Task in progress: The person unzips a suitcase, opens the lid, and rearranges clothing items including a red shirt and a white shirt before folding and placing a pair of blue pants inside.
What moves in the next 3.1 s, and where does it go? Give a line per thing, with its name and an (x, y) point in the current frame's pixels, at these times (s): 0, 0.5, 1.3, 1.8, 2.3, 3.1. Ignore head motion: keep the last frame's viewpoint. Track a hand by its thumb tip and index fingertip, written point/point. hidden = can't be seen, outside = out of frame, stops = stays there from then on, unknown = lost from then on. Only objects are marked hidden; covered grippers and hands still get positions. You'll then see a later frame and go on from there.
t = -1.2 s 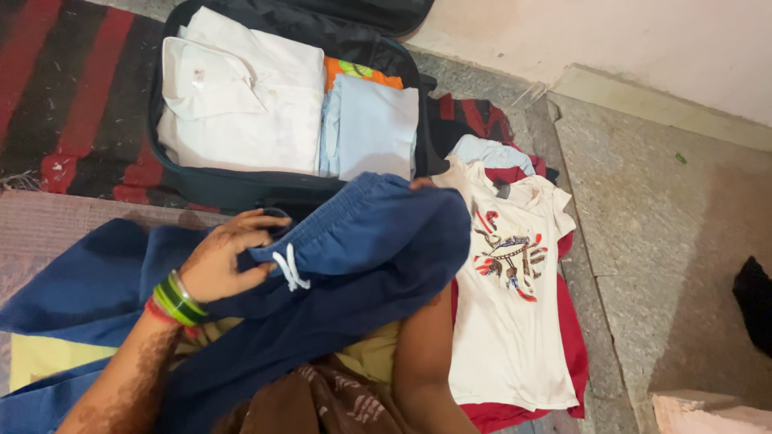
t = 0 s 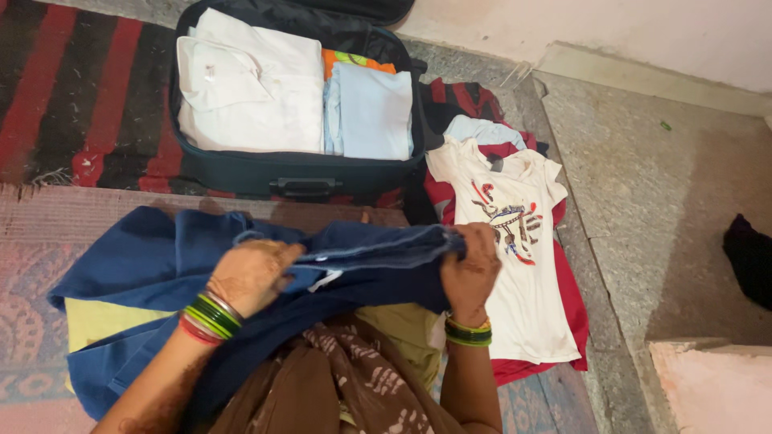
blue drawstring pants: (296, 287) (264, 280) (285, 197) (693, 301) (565, 357) (536, 241)
left hand: (287, 277)/(295, 251) (160, 264)/(174, 217) (217, 134)/(209, 114) (609, 386)/(609, 313) (506, 299)/(505, 284) (492, 122)/(496, 89)
right hand: (451, 248)/(454, 224) (342, 333)/(323, 317) (388, 180)/(390, 157) (766, 286)/outside (749, 360)/(741, 335) (622, 174)/(667, 159)

